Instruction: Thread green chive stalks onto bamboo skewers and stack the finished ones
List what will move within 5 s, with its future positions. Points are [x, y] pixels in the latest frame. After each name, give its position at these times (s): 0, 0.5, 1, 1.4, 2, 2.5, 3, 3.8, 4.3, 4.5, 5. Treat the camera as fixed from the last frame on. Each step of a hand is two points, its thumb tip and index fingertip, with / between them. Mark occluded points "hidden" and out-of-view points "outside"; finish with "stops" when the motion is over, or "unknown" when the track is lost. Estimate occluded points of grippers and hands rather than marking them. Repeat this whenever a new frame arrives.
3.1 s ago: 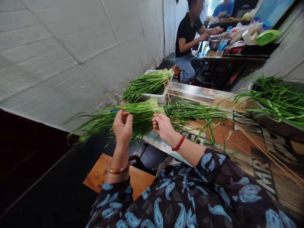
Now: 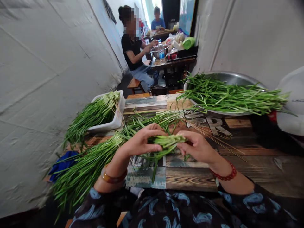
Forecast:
skewered chive bunch: [161, 144] [160, 149] [163, 148] [166, 146] [169, 144] [174, 141] [175, 143] [174, 143] [175, 143] [176, 143] [173, 144]
single chive stalk: hidden hidden hidden [156, 118] [162, 126] [167, 127] [169, 127] [169, 127] [170, 128] [173, 130] hidden
left hand: [164, 149]/[169, 137] [166, 148]/[167, 144] [161, 115]/[161, 116] [161, 116]/[162, 116] [173, 122]/[172, 123] [175, 124]/[173, 127] [176, 124]/[174, 127] [176, 125]/[174, 127] [174, 126]/[175, 129] [178, 130]/[179, 131] [162, 124]/[162, 126]
right hand: [175, 144]/[175, 147] [180, 140]/[177, 143] [181, 141]/[184, 146] [182, 141]/[183, 146] [185, 140]/[188, 146] stops

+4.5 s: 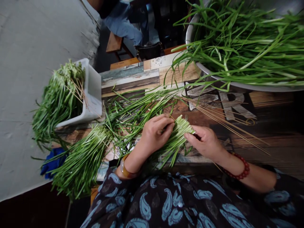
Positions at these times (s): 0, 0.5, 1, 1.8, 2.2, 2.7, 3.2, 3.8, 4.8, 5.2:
single chive stalk: hidden hidden hidden [153, 106] [155, 110] [162, 117] [164, 118] [164, 118] [169, 122] hidden
left hand: [173, 125]/[175, 125] [150, 113]/[151, 114] [149, 112]/[149, 115] [158, 104]/[156, 106] [162, 107]/[160, 110] [168, 115]/[166, 118] [169, 117]/[168, 120] [168, 117]/[167, 122] [172, 122]/[175, 120] [171, 119]/[168, 129]
right hand: [186, 134]/[191, 142] [187, 137]/[190, 144] [187, 137]/[191, 144] [187, 136]/[193, 144] [186, 137]/[191, 144] [186, 136]/[191, 144] [187, 135]/[192, 143] [187, 135]/[192, 143] [186, 135]/[188, 142] [184, 134]/[183, 140]

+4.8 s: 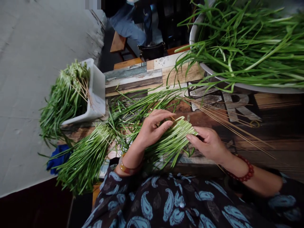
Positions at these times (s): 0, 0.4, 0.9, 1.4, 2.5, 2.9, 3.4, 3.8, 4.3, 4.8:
single chive stalk: hidden hidden hidden [158, 104] [163, 115] stops
left hand: [174, 122]/[177, 120] [174, 119]/[170, 129] [167, 118]/[169, 119] [163, 104]/[163, 105] [169, 115]/[167, 115] [167, 115]/[166, 116] [167, 115]/[167, 116] [167, 114]/[167, 115] [166, 114]/[166, 116] [167, 116]/[168, 119]
right hand: [188, 135]/[190, 142] [186, 135]/[185, 140] [188, 139]/[192, 150] [188, 139]/[192, 150] [188, 139]/[190, 149] [187, 138]/[188, 147] stops

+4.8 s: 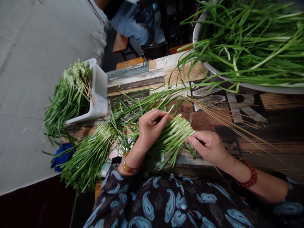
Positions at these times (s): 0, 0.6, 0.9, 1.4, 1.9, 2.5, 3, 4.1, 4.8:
skewered chive bunch: [170, 137] [169, 138] [169, 137] [167, 138] [168, 137] [170, 137] [170, 136] [169, 137] [159, 140]
single chive stalk: [165, 115] [168, 121] hidden hidden hidden hidden hidden hidden hidden
single chive stalk: hidden hidden hidden [157, 102] [157, 104] [164, 114] [165, 114] [166, 118] hidden
left hand: [168, 116]/[169, 119] [176, 124]/[176, 126] [173, 122]/[171, 127] [162, 104]/[162, 105] [161, 106]/[159, 104] [168, 115]/[167, 116] [168, 115]/[168, 117] [168, 120]/[170, 121] [166, 126]/[167, 126]
right hand: [189, 137]/[191, 147] [188, 138]/[189, 148] [189, 138]/[192, 149] [189, 139]/[193, 150] [189, 138]/[192, 149] [189, 138]/[191, 148] [189, 138]/[191, 148] [189, 137]/[188, 146] [191, 133]/[184, 132]

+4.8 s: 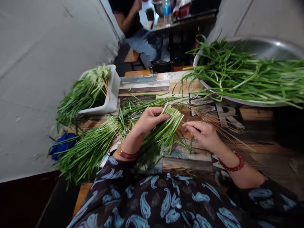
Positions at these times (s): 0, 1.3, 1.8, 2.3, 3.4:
skewered chive bunch: [164, 130] [125, 162] [133, 162] [139, 163] [134, 155]
right hand: [189, 126]/[183, 127] [162, 113]/[158, 116] [176, 119]/[170, 120] [185, 120]/[175, 119] [170, 124]/[166, 125]

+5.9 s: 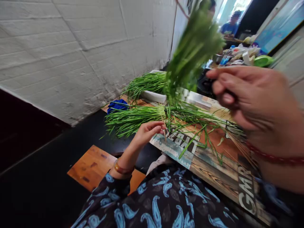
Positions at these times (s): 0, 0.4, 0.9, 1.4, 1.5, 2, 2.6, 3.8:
skewered chive bunch: [192, 54] [85, 97] [136, 110] [141, 108] [141, 107] [138, 105] stops
loose chive stalks and scraps: [197, 117] [197, 117] [197, 117] [197, 117] [197, 117] [191, 118] [207, 137] [205, 125]
left hand: [163, 128]/[165, 124] [156, 136]/[159, 134] [151, 119]/[148, 108] [155, 118]/[157, 107] [155, 116]/[157, 106] [156, 118]/[156, 103] [156, 116]/[157, 103] [162, 111]/[164, 107]
right hand: [207, 76]/[199, 74] [140, 96]/[138, 95] [157, 117]/[157, 117] [164, 122]/[163, 121] [169, 121]/[166, 121] [167, 115]/[170, 104] [202, 129]/[198, 126] [168, 89]/[166, 89]

